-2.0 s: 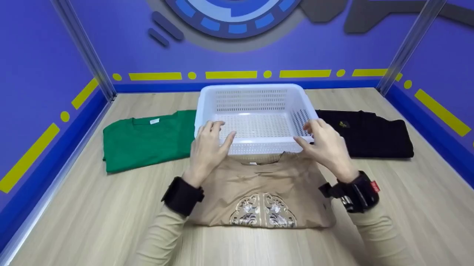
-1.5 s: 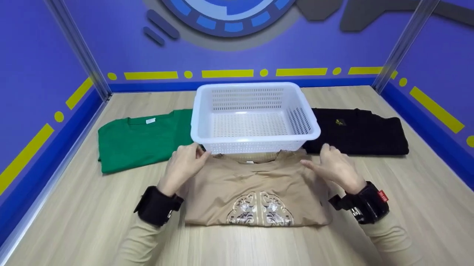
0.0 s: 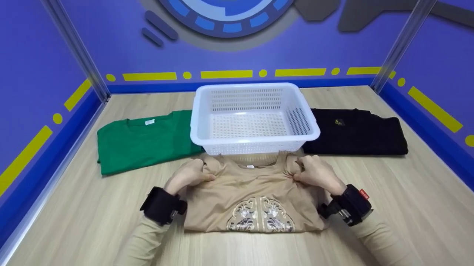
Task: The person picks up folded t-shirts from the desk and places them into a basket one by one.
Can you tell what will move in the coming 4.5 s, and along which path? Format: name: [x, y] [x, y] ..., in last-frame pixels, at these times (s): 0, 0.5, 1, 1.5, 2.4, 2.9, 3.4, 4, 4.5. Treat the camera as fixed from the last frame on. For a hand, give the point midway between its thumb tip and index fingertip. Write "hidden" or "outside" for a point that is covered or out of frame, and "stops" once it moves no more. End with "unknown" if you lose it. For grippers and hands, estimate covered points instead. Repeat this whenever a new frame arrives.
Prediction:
beige printed t-shirt: [256, 195] [256, 193] [257, 178] [259, 159] [262, 151] [262, 147] [262, 119] [257, 96] [252, 112]
left hand: [211, 180] [209, 180] [208, 169] [205, 154] [208, 139] [209, 135] [205, 104] [205, 82] [211, 96]
right hand: [300, 178] [307, 173] [314, 160] [318, 147] [323, 137] [325, 130] [326, 97] [318, 76] [303, 94]

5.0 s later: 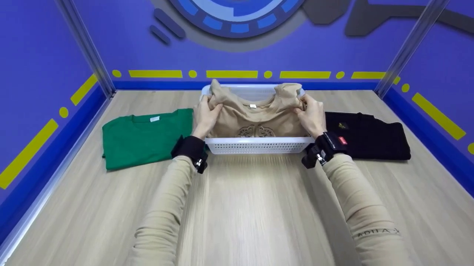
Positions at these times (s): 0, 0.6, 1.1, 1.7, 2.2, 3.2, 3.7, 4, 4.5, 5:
green t-shirt: [150, 139] [150, 139] [150, 139] [150, 139] [150, 139] [154, 153] [157, 175] [160, 183] [164, 191] [164, 191]
left hand: [221, 104] [221, 109] [221, 109] [221, 110] [196, 113] [192, 148] [200, 170] [205, 181] [209, 191] [158, 174]
right hand: [298, 109] [297, 111] [296, 115] [297, 117] [283, 128] [281, 146] [280, 146] [280, 146] [281, 146] [224, 162]

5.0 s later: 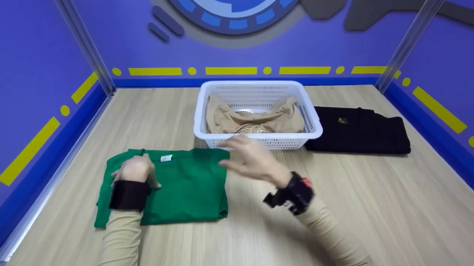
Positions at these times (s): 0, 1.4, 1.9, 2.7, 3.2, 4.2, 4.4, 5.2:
green t-shirt: [164, 186] [181, 188] [204, 188] [235, 187] [250, 186] [257, 187] [257, 186] [259, 193]
left hand: [158, 170] [171, 175] [191, 176] [216, 178] [225, 184] [216, 178] [218, 180] [222, 178]
right hand: [223, 157] [213, 198] [238, 199] [273, 198] [289, 197] [301, 171] [298, 173] [300, 178]

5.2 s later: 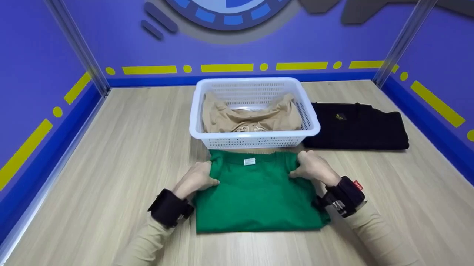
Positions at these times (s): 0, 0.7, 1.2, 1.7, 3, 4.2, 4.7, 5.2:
green t-shirt: [256, 192] [257, 192] [258, 179] [262, 154] [265, 138] [270, 115] [260, 87] [254, 99]
left hand: [219, 178] [220, 174] [215, 162] [214, 145] [208, 133] [217, 110] [210, 83] [212, 93]
right hand: [298, 176] [295, 171] [302, 155] [313, 142] [326, 127] [326, 101] [313, 72] [299, 85]

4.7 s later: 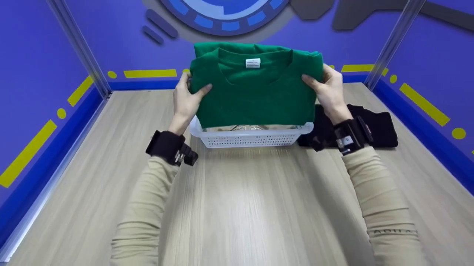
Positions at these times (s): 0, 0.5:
green t-shirt: [256, 88] [251, 100]
left hand: [209, 84] [211, 94]
right hand: [305, 73] [293, 86]

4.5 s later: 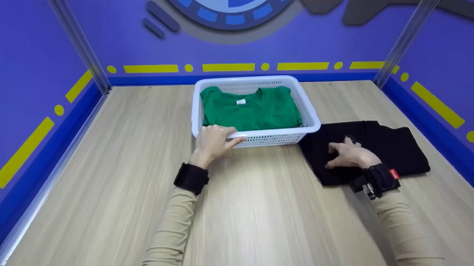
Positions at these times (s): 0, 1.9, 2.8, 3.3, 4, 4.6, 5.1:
black t-shirt: [363, 152] [356, 168] [337, 180] [313, 182] [282, 183] [266, 183] [265, 183]
left hand: [242, 141] [331, 194] [308, 195] [279, 200] [245, 197] [224, 188] [224, 176]
right hand: [330, 163] [382, 156] [360, 172] [336, 175] [310, 179] [297, 180] [300, 165]

